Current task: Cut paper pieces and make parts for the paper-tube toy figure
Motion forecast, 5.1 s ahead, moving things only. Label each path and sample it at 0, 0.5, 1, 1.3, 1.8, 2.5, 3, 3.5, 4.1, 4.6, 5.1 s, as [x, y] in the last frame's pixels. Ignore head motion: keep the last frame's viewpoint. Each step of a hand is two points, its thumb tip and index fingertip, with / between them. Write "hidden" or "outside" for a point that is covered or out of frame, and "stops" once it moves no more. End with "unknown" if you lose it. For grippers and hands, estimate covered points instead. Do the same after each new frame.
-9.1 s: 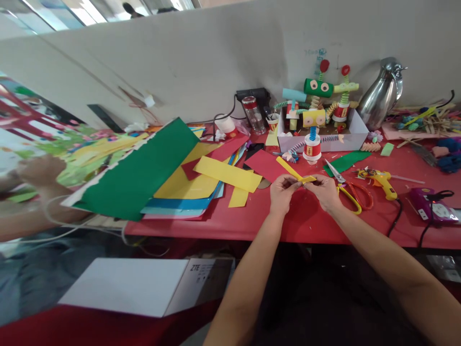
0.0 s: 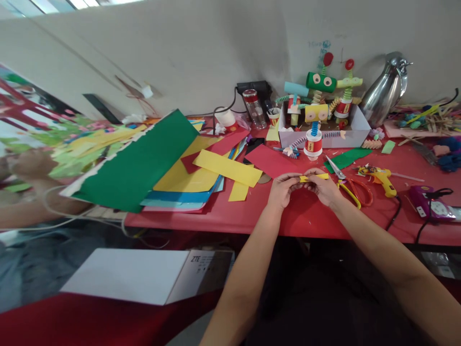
yellow folded paper strips: [305, 179] [304, 183] [305, 181] [306, 179] [304, 173] [301, 177] [300, 176] [300, 177] [292, 175] [295, 178] [299, 175]
right hand: [305, 177]/[306, 175] [306, 178]/[307, 176] [306, 178]/[306, 175] [302, 178]/[304, 177] [301, 180]/[302, 178] [304, 180]/[301, 181] [306, 180]/[303, 181] [304, 181]/[303, 182] [296, 184]/[300, 175] [297, 184]/[297, 180] [299, 180]/[300, 177]

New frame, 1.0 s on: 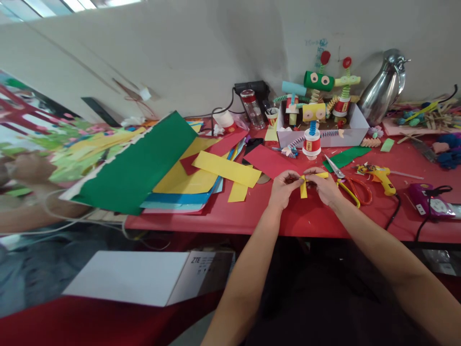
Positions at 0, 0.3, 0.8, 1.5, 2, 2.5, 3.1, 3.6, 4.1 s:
yellow folded paper strips: [304, 181] [304, 178] [303, 173] [300, 177] [299, 175] [299, 176] [291, 175] [294, 178] [298, 174]
left hand: [306, 181]/[298, 178] [304, 180]/[300, 173] [301, 176]/[299, 174] [301, 177]/[298, 176] [299, 176]/[295, 174] [300, 177]/[295, 175] [297, 175]/[292, 175] [300, 182]/[296, 173] [298, 173]/[292, 175]
right hand: [305, 177]/[305, 175] [301, 178]/[303, 177] [299, 180]/[301, 177] [303, 180]/[300, 180] [305, 179]/[302, 181] [303, 180]/[301, 182] [295, 184]/[299, 175] [296, 183]/[296, 180] [298, 179]/[299, 177]

